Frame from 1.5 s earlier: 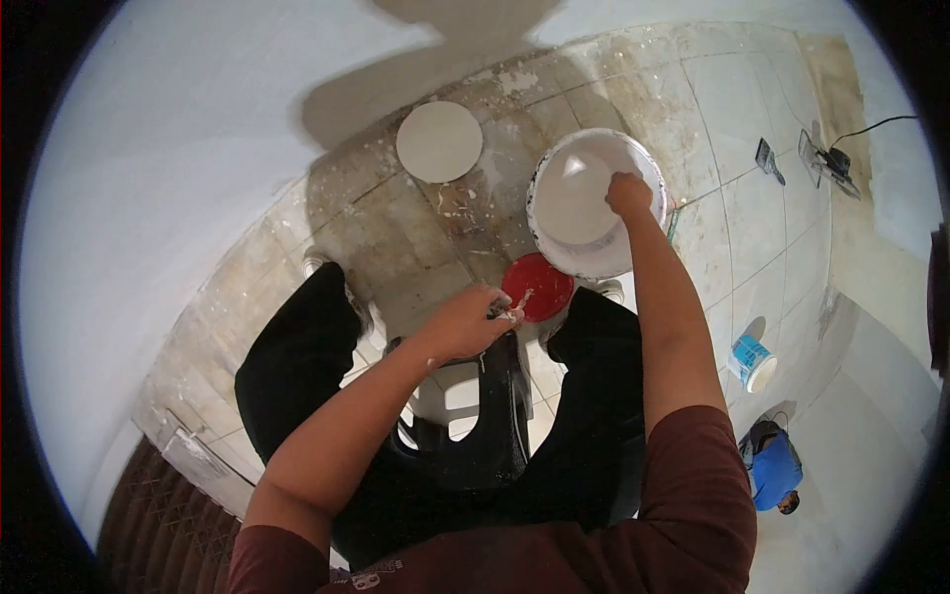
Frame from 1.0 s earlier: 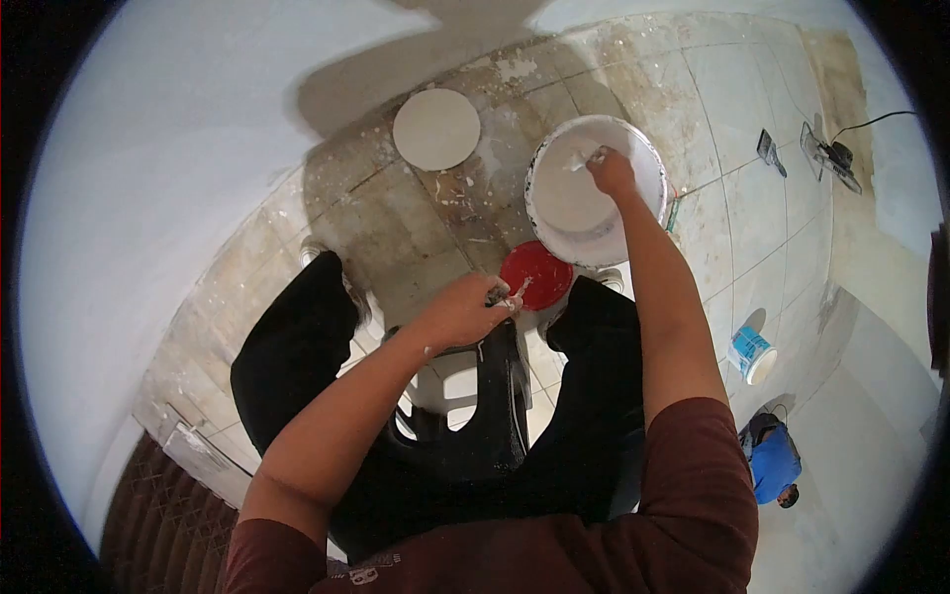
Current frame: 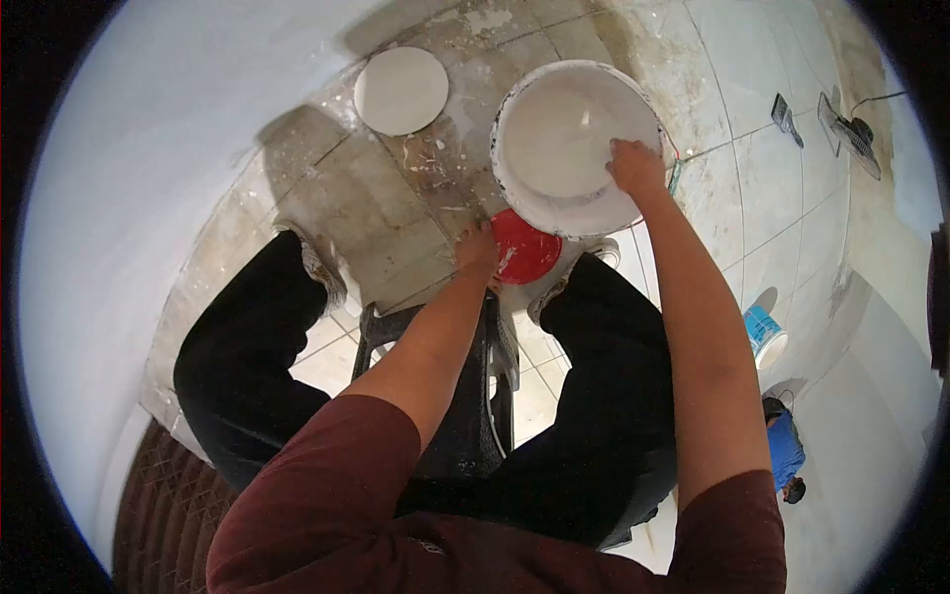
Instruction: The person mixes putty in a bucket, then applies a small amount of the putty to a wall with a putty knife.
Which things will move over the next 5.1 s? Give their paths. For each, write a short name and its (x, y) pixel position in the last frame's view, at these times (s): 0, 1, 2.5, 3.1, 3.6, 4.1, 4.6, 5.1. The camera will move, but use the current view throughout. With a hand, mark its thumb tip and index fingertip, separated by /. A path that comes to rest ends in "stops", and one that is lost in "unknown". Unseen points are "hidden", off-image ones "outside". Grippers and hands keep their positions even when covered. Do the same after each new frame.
small putty knife: (451, 242) (457, 208) (283, 186) (374, 158) (353, 231) (366, 290) (365, 281) (362, 281)
putty-coated paintbrush: (610, 148) (551, 144) (537, 146) (567, 206) (548, 217) (504, 286) (433, 282) (437, 290)
red round lid: (522, 245) (516, 243) (435, 238) stops
left hand: (494, 239)/(483, 225) (491, 222)/(491, 211) (301, 191)/(289, 170) (380, 169)/(362, 145) (356, 247)/(339, 215) (368, 309)/(354, 269) (370, 302)/(354, 271) (367, 301)/(356, 266)
right hand: (610, 159)/(614, 149) (554, 157)/(560, 146) (542, 150)/(551, 137) (570, 196)/(587, 197) (570, 209)/(588, 210) (529, 267)/(546, 253) (461, 290)/(467, 285) (472, 293)/(496, 281)

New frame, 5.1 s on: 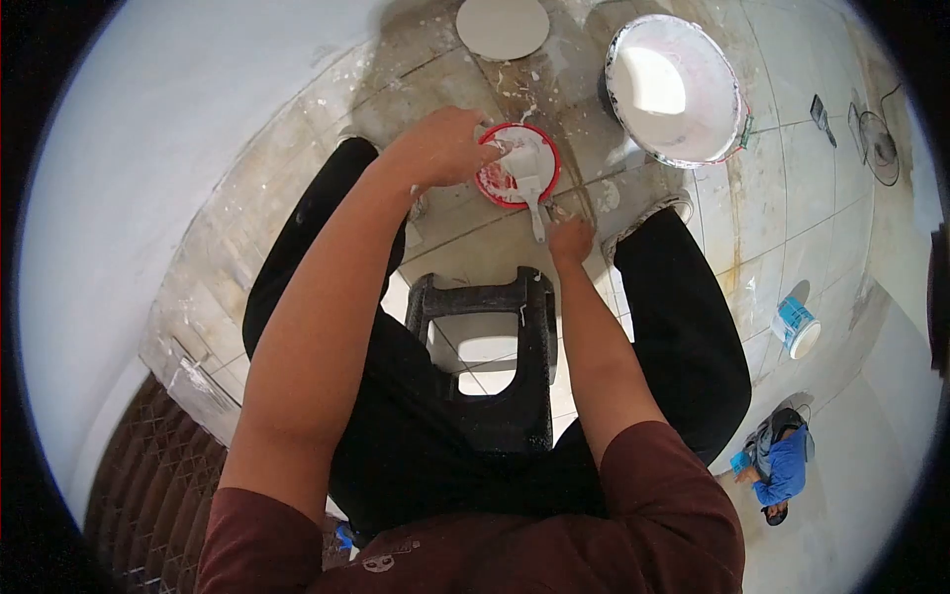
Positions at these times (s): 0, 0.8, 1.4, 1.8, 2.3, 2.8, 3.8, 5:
small putty knife: (490, 135) (505, 138) (494, 139) (489, 136) (493, 133) (493, 132) (462, 108) (476, 120)
putty-coated paintbrush: (530, 195) (530, 195) (532, 193) (520, 193) (527, 192) (521, 192) (500, 185) (554, 181)
orange-handled scraper: (557, 215) (618, 251) (694, 175) stops
left hand: (497, 152)/(481, 124) (514, 152)/(493, 125) (503, 155)/(486, 130) (495, 150)/(471, 132) (505, 153)/(482, 127) (500, 148)/(478, 130) (473, 131)/(450, 111) (485, 133)/(464, 110)
right hand: (551, 223)/(576, 216) (617, 228)/(622, 233) (542, 222)/(563, 212) (529, 228)/(538, 217) (547, 231)/(559, 221) (539, 230)/(556, 216) (563, 194)/(576, 164) (566, 216)/(577, 216)

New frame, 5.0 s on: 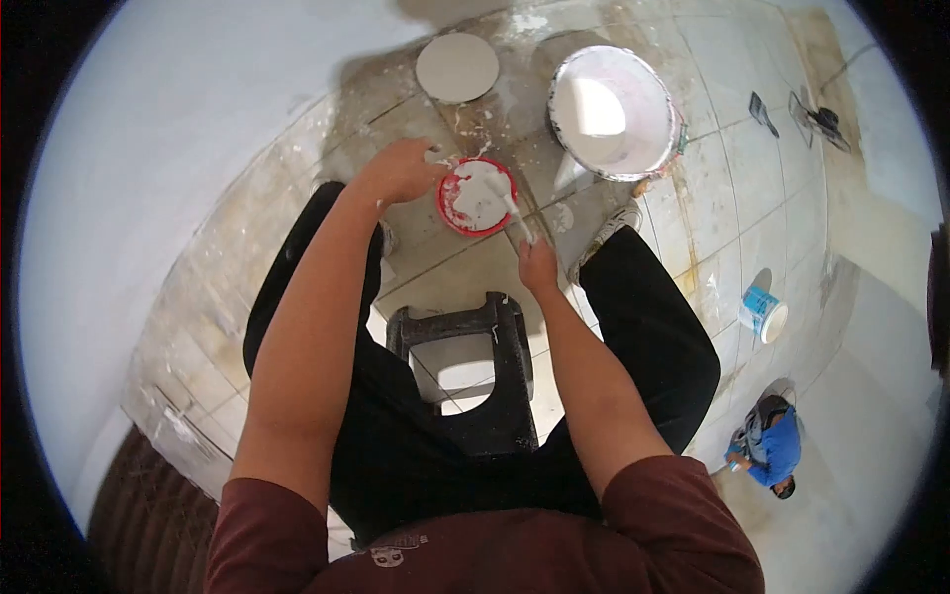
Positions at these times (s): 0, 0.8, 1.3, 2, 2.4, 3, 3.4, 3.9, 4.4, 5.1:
small putty knife: (441, 157) (451, 165) (452, 167) (453, 172) (453, 172) (454, 174) (503, 336) (488, 349) (474, 257) (638, 132)
putty-coated paintbrush: (511, 205) (664, 151) (670, 146) (669, 157) (667, 160) (665, 157) (672, 148) (672, 152) (656, 136) (676, 135)
black plastic stool: (468, 374) (468, 374) (468, 374) (468, 374) (468, 374) (468, 374) (468, 374) (483, 363) (483, 316) (487, 296)
left hand: (449, 168)/(430, 150) (459, 171)/(439, 153) (461, 174)/(440, 159) (456, 180)/(443, 163) (457, 179)/(443, 163) (462, 183)/(445, 165) (514, 331)/(505, 331) (502, 338)/(467, 342) (489, 250)/(461, 266) (670, 150)/(617, 118)
right hand: (525, 237)/(535, 236) (670, 190)/(676, 193) (675, 185)/(682, 186) (672, 186)/(680, 189) (670, 185)/(678, 189) (669, 183)/(675, 186) (673, 183)/(679, 187) (680, 176)/(685, 181) (679, 167)/(685, 162) (686, 165)/(695, 161)

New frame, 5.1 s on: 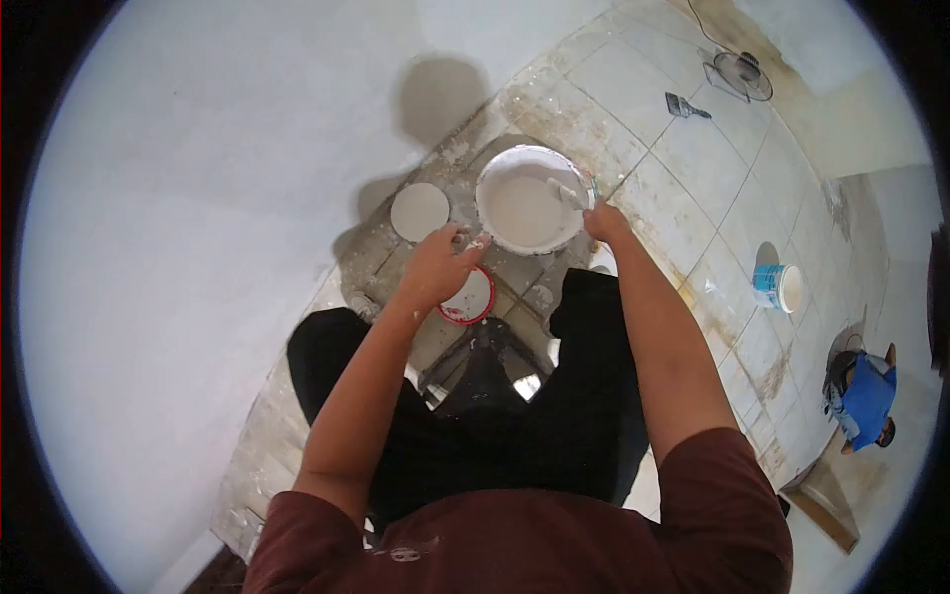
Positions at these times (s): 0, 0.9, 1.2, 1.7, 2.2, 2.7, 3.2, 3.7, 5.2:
small putty knife: (471, 242) (457, 235) (455, 232) (455, 232) (454, 233) (451, 229) (447, 221) (446, 224) (426, 202)
putty-coated paintbrush: (568, 196) (532, 244) (531, 244) (535, 230) (529, 223) (524, 236) (528, 239) (525, 225) (531, 223)
left hand: (485, 244)/(464, 237) (462, 237)/(451, 229) (461, 235)/(450, 231) (459, 233)/(447, 231) (458, 233)/(446, 231) (456, 233)/(458, 216) (458, 224)/(464, 216) (455, 225)/(459, 217) (437, 209)/(432, 183)
right hand: (584, 216)/(597, 205) (534, 263)/(551, 245) (533, 262)/(551, 244) stops

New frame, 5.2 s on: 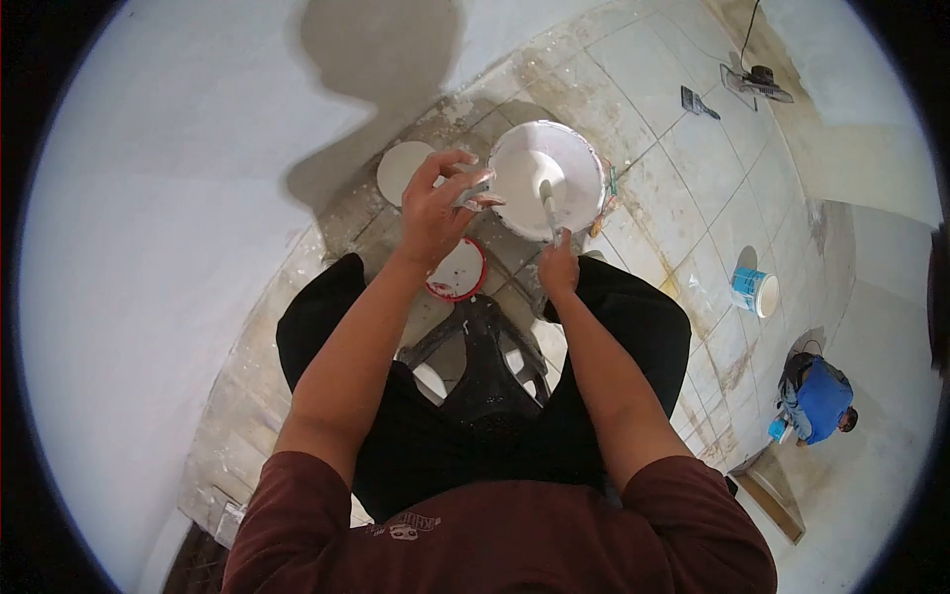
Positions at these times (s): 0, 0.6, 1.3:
small putty knife: (475, 193) (476, 198) (471, 221)
left hand: (484, 201)/(489, 171) (484, 212)/(474, 189) (479, 226)/(465, 209)

